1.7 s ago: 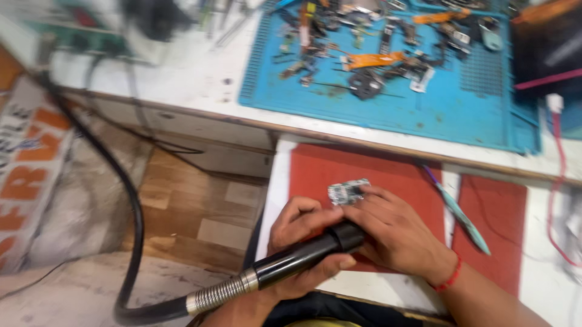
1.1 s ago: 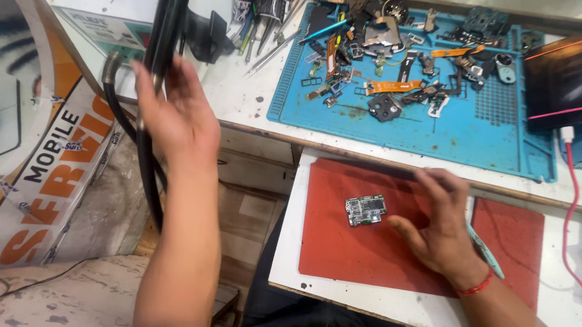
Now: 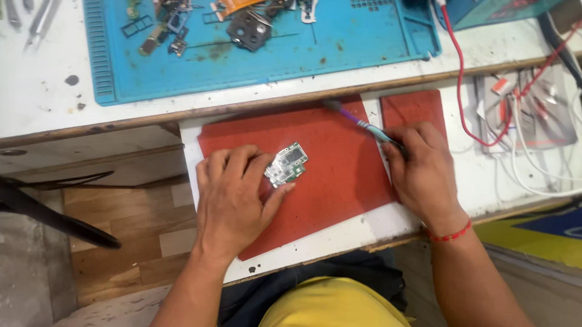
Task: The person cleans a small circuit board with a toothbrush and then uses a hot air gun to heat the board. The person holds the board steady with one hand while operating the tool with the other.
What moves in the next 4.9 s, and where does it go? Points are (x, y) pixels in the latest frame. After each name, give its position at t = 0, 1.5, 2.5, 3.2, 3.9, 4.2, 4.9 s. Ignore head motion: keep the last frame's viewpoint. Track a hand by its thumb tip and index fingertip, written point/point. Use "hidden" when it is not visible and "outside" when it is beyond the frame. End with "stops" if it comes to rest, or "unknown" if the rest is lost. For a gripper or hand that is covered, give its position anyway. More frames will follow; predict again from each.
purple and teal toothbrush: (371, 129) (299, 185) (300, 200) (312, 166) (301, 207) (302, 201) (313, 184)
small green circuit board: (286, 165) (286, 178) (288, 176) (289, 178) (288, 184) (290, 177) (290, 172)
left hand: (292, 188)/(271, 157) (295, 208)/(256, 180) (293, 204)/(260, 176) (295, 207)/(264, 186) (294, 208)/(262, 180) (296, 210)/(261, 177) (294, 205)/(266, 183)
right hand: (385, 145)/(387, 135) (349, 219)/(316, 189) (351, 222)/(313, 193) (353, 201)/(325, 170) (347, 227)/(314, 199) (343, 222)/(307, 186) (352, 216)/(325, 185)

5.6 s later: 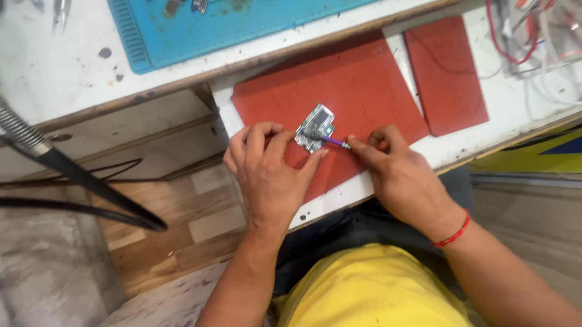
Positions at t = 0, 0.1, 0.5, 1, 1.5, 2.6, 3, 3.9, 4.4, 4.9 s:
purple and teal toothbrush: (336, 143) (325, 147) (340, 122) (323, 153) (326, 145) (321, 144) (325, 132) (318, 142) (334, 133) (327, 118)
left hand: (322, 157)/(295, 139) (322, 159)/(295, 136) (322, 161)/(292, 143) (321, 161)/(294, 142) (322, 160)/(286, 127) (318, 157)/(289, 137) (319, 155)/(288, 136) (319, 156)/(291, 141) (323, 159)/(289, 135) (322, 157)/(295, 136)
right hand: (367, 165)/(349, 141) (369, 176)/(340, 144) (372, 163)/(346, 126) (380, 166)/(334, 146) (370, 153)/(326, 134) (377, 156)/(337, 131) (374, 164)/(335, 133) (369, 159)/(327, 132) (379, 155)/(336, 127) (379, 148)/(339, 119)

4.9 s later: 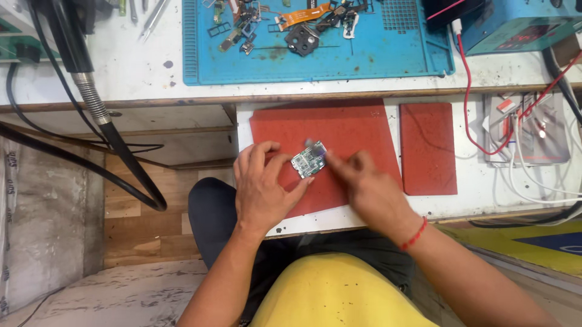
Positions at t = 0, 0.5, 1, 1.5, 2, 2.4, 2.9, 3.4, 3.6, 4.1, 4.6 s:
purple and teal toothbrush: (320, 151) (312, 173) (321, 146) (318, 158) (312, 170) (308, 170) (313, 174) (305, 163) (326, 150) (317, 165) (314, 176)
right hand: (356, 184)/(329, 154) (352, 195)/(320, 168) (351, 180)/(330, 150) (352, 189)/(326, 156) (352, 194)/(323, 166) (347, 194)/(317, 166) (359, 198)/(323, 169) (343, 196)/(314, 165) (358, 184)/(335, 154) (355, 195)/(327, 166) (355, 203)/(323, 168)

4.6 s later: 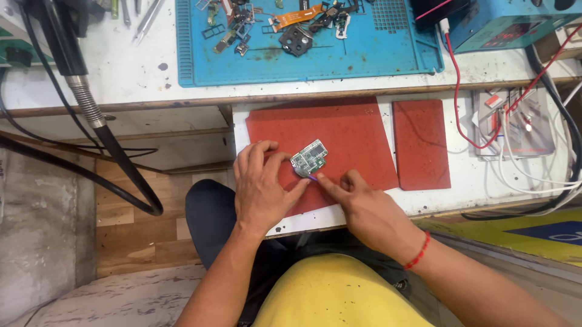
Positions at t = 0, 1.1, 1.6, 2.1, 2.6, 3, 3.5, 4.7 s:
purple and teal toothbrush: (312, 178) (325, 154) (321, 161) (318, 166) (320, 161) (306, 173) (317, 168) (328, 144)
right hand: (353, 203)/(321, 170) (353, 189)/(332, 154) (357, 193)/(331, 157) (350, 191)/(326, 161) (352, 187)/(330, 159) (348, 194)/(316, 171) (340, 186)/(311, 161) (352, 171)/(335, 147)

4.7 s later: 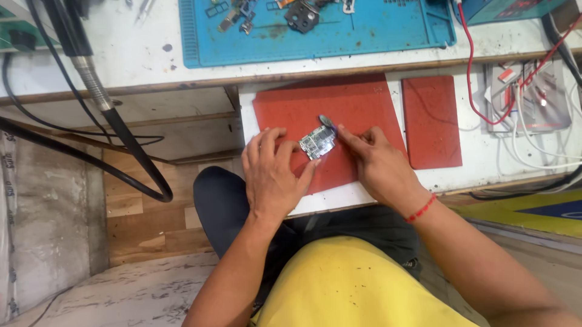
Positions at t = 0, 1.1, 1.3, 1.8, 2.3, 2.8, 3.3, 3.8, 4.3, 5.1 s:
purple and teal toothbrush: (333, 128) (334, 132) (335, 134) (329, 145) (320, 156) (325, 151) (328, 156) (338, 145) (329, 137) (324, 150)
left hand: (314, 165)/(297, 151) (316, 166)/(298, 144) (314, 165)/(298, 144) (316, 165)/(298, 143) (318, 164)/(300, 143) (319, 165)/(301, 142) (319, 168)/(298, 138) (319, 167)/(298, 138) (321, 169)/(298, 149) (321, 171)/(301, 150)
right hand: (357, 156)/(340, 131) (364, 168)/(342, 135) (357, 164)/(344, 138) (362, 177)/(338, 147) (354, 174)/(326, 151) (365, 181)/(334, 155) (367, 178)/(334, 149) (369, 169)/(340, 134) (365, 168)/(339, 138) (355, 176)/(331, 148)

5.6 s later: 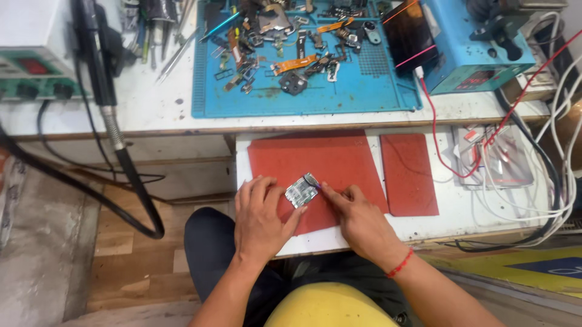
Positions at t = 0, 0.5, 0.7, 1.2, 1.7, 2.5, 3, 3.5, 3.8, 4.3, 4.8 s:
purple and teal toothbrush: (316, 185) (313, 184) (314, 181) (312, 184) (306, 193) (312, 177) (311, 173) (310, 176) (306, 190) (308, 189) (323, 174)
right hand: (344, 212)/(325, 183) (345, 213)/(321, 184) (346, 212)/(322, 183) (341, 212)/(317, 189) (338, 218)/(312, 193) (343, 203)/(317, 181) (335, 197)/(314, 176) (337, 202)/(315, 180) (330, 204)/(309, 184) (330, 207)/(308, 188) (342, 196)/(325, 172)

